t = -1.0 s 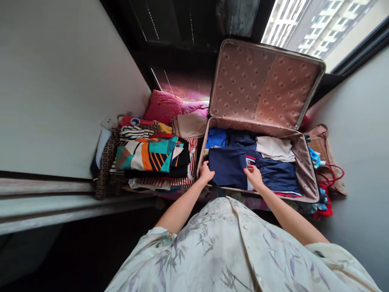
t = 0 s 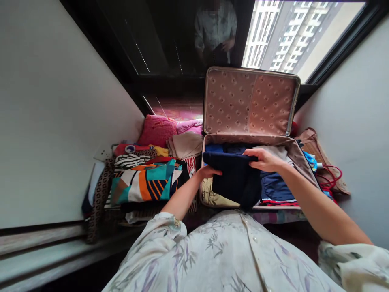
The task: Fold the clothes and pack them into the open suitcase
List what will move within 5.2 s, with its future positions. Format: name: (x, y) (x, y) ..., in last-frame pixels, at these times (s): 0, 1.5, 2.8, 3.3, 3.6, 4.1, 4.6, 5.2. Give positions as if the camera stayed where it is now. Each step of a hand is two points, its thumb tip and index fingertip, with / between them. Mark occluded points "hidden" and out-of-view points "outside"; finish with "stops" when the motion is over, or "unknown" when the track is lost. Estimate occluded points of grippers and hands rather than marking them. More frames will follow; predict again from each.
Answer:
folded navy garment: (234, 176) (233, 150) (229, 153) (231, 167) (232, 167) (236, 162) (227, 141) (222, 149)
left hand: (226, 173)/(227, 164) (216, 145)/(217, 146) (218, 160)/(218, 161) unknown
right hand: (250, 166)/(244, 161) (247, 145)/(237, 153) (239, 153)/(235, 152) (252, 172)/(244, 173) (238, 177)/(242, 174) (242, 169)/(244, 164) (239, 144)/(238, 140) (231, 151)/(234, 142)

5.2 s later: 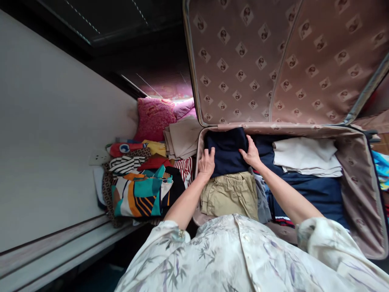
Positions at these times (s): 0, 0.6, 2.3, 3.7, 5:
folded cream cloth: (184, 137) (184, 137) (190, 133) (281, 207) (299, 162)
left hand: (209, 157)/(213, 149) (229, 162)/(227, 147) (182, 133)/(181, 134) (273, 198)/(268, 198) (289, 195)/(300, 181)
right hand: (240, 150)/(247, 135) (233, 155)/(227, 146) (232, 162)/(229, 153) (302, 230)/(290, 201) (324, 163)/(328, 151)

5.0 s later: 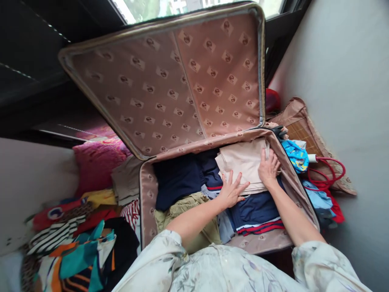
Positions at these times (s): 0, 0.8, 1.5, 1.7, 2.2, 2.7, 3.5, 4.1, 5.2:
hair dryer with red cord: (311, 158) (311, 158) (311, 158) (311, 158) hidden hidden (318, 158) (215, 195) (215, 183)
bright blue patterned underwear: (295, 155) (295, 155) (295, 155) (295, 155) (295, 155) (313, 161) (361, 177) (232, 201) (226, 188)
white underwear with blue trim: hidden hidden hidden hidden hidden hidden (344, 137) (217, 183) (215, 178)
left hand: (245, 201)/(249, 183) (141, 233)/(146, 219) (216, 220)/(215, 200) (215, 216)/(214, 198) (214, 215)/(213, 197) (214, 214)/(213, 197) (217, 216)/(217, 197) (206, 208)/(208, 201) (230, 207)/(221, 188)
right hand: (262, 161)/(262, 149) (243, 192)/(243, 180) (321, 195)/(316, 185) (317, 181)/(311, 172) (297, 156)/(295, 149) unknown

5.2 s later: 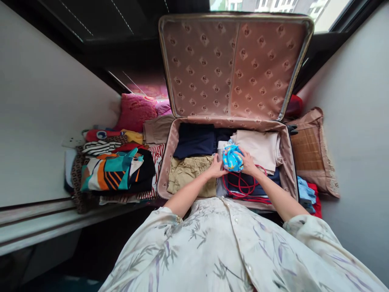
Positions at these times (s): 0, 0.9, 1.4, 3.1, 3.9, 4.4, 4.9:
bright blue patterned underwear: (232, 158) (245, 167) (260, 173) (227, 132) stops
white underwear with blue trim: (225, 150) (231, 174) (233, 187) (224, 182) (235, 176) (238, 185) (288, 183)
cream underwear with blue trim: hidden (227, 179) (225, 190) (219, 186) (227, 178) (216, 176) (206, 167)
left hand: (230, 175)/(226, 161) (232, 192)/(233, 172) (225, 199)/(227, 178) (220, 195)/(222, 184) (231, 190)/(230, 170) (217, 174)/(223, 174) (205, 172)/(207, 166)
right hand: (235, 165)/(234, 153) (252, 164)/(247, 163) (266, 171)/(265, 168) (219, 131)/(220, 127) (236, 175)/(239, 169) (240, 185)/(238, 177) (294, 182)/(292, 171)

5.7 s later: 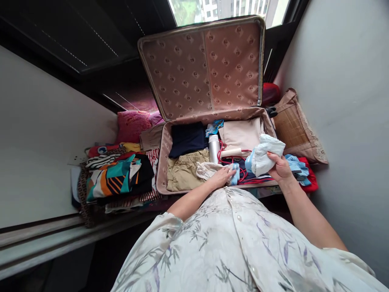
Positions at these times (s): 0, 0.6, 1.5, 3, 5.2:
white underwear with blue trim: (264, 155) (228, 171) (223, 172) (219, 169) (219, 169)
cream underwear with blue trim: (216, 171) (212, 172) (210, 172) (201, 173) (201, 173)
left hand: (228, 176)/(237, 170) (211, 166)/(208, 161) (217, 175)/(214, 166) (147, 135)/(146, 136) (140, 130)/(140, 130)
right hand: (267, 153)/(269, 144) (240, 178)/(241, 174) (226, 176)/(223, 163) (194, 163)/(194, 155) (195, 163)/(194, 156)

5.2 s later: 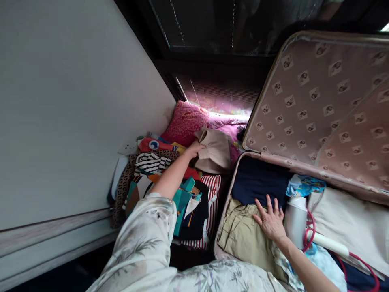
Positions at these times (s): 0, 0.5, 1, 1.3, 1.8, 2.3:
folded beige shorts: (214, 149) (263, 207) outside outside (376, 291) outside
right hand: (256, 213)/(256, 201) (258, 228)/(268, 197) outside outside outside outside/(376, 273)

